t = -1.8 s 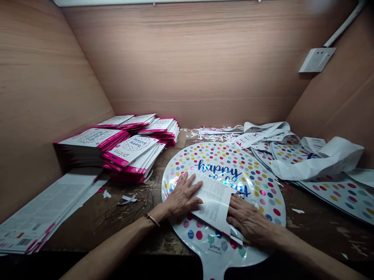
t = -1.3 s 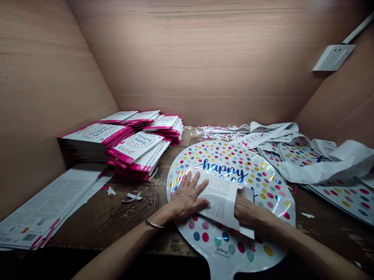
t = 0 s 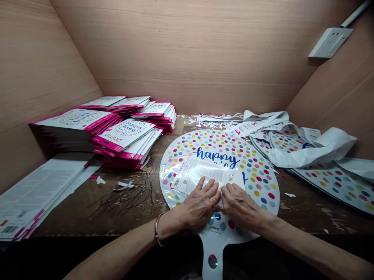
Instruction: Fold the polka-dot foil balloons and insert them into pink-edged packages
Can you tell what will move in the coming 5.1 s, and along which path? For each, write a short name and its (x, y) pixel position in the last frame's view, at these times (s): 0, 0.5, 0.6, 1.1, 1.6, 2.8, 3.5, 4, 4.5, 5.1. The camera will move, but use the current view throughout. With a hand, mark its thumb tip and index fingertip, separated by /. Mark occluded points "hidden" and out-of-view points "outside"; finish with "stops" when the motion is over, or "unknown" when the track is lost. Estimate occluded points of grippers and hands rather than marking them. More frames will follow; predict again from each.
pink-edged balloon package: (206, 180) (212, 185) (213, 187) (205, 178) (204, 185) (202, 175) (208, 184) (219, 184) (190, 248) (183, 235)
left hand: (219, 206)/(223, 196) (217, 206)/(217, 202) (213, 199)/(208, 204) (201, 218)/(200, 213) (201, 226)/(202, 218) (193, 195)/(191, 201) (194, 209)/(202, 202) (205, 169)/(208, 179) (206, 181)/(206, 179) (189, 180)/(186, 176)
right hand: (229, 199)/(220, 197) (256, 146)/(249, 145) (252, 155)/(244, 149) (226, 212)/(217, 203) (234, 223)/(218, 214) (221, 192)/(223, 198) (226, 202)/(224, 202) (241, 177)/(223, 168) (217, 184)/(222, 191) (208, 186)/(212, 194)

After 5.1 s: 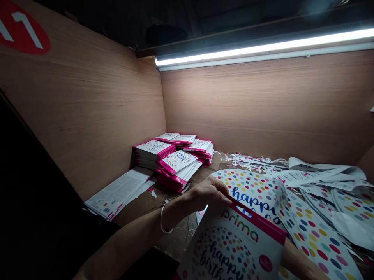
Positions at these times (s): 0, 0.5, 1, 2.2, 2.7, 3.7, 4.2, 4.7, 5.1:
pink-edged balloon package: (233, 247) (207, 147) (203, 144) stops
polka-dot foil balloon: (260, 210) (250, 209) (260, 210) (267, 213) (262, 197) (296, 102) (289, 225) (286, 242) (262, 237)
left hand: (235, 208)/(232, 204) (209, 145)/(208, 146) (211, 140)/(213, 144) (224, 235)/(232, 233) (229, 178)/(222, 179) (230, 89)/(222, 94) (222, 195)/(228, 189) outside (266, 268)/(252, 266)
right hand: (249, 226)/(254, 238) (249, 235)/(244, 239) (264, 253)/(254, 229) outside/(309, 269) (305, 213)/(309, 225) unknown

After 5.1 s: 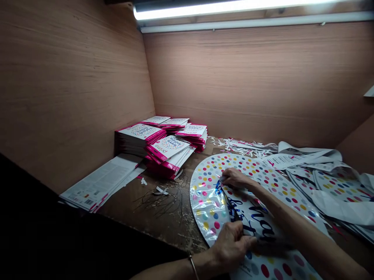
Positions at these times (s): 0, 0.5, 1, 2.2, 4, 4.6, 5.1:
polka-dot foil balloon: (257, 220) (241, 181) (240, 204) (222, 204) (226, 194) (242, 206) (246, 200)
left hand: (256, 244)/(243, 244) (215, 198)/(211, 197) (229, 216)/(226, 186) (219, 241)/(223, 217) unknown
right hand: (223, 182)/(224, 181) (278, 222)/(258, 216) (269, 259)/(249, 247) (227, 181)/(220, 177) (235, 192)/(232, 189) (240, 204)/(238, 197) (246, 203)/(246, 193)

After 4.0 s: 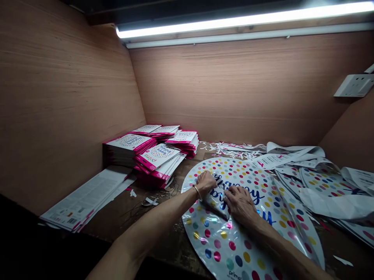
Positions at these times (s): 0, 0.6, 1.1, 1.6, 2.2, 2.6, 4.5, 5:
polka-dot foil balloon: (218, 201) (233, 212) (236, 206) (250, 207) (269, 209) (263, 204) (246, 213) hidden
pink-edged balloon package: (87, 197) (87, 197) (88, 195) (221, 218) (208, 224) (208, 227) (218, 211) (220, 211)
right hand: (226, 198)/(224, 195) (230, 210)/(229, 203) (236, 209)/(237, 198) unknown

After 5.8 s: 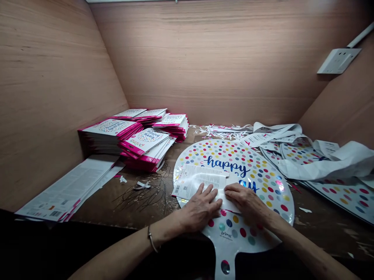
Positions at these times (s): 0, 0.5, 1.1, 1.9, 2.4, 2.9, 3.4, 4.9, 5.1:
pink-edged balloon package: (206, 188) (204, 186) (208, 189) (208, 183) (205, 193) (199, 192) (199, 188) (196, 197) (198, 190)
left hand: (217, 209)/(220, 200) (223, 213)/(223, 202) (220, 213)/(218, 207) (210, 245)/(206, 221) (199, 227)/(198, 231) (202, 239)/(205, 211) (201, 265)/(207, 208) (194, 244)/(203, 223) (194, 214)/(201, 213)
right hand: (229, 194)/(223, 198) (228, 197)/(224, 200) (243, 146)/(239, 150) (227, 223)/(215, 214) (228, 228)/(220, 226) (216, 214)/(209, 212) (211, 206)/(208, 201) (205, 230)/(202, 228) (221, 216)/(203, 210)

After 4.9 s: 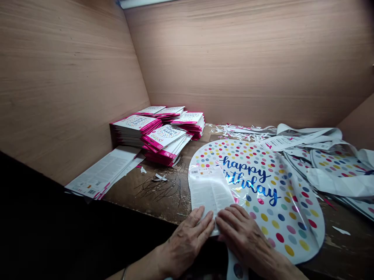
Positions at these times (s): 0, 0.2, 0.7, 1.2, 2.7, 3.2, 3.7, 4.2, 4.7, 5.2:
pink-edged balloon package: (210, 194) (214, 188) (225, 217) (227, 233) hidden (145, 103) (150, 111) stops
polka-dot foil balloon: (254, 188) (254, 188) (254, 188) (254, 188) (254, 188) (254, 188) (254, 188) (251, 184) (250, 185) (247, 179)
left hand: (207, 239)/(216, 221) (211, 210)/(217, 211) (246, 162)/(242, 163) (246, 186)/(236, 181) unknown
right hand: (219, 229)/(216, 226) (238, 217)/(220, 208) (256, 170)/(242, 170) (253, 195)/(248, 198) unknown

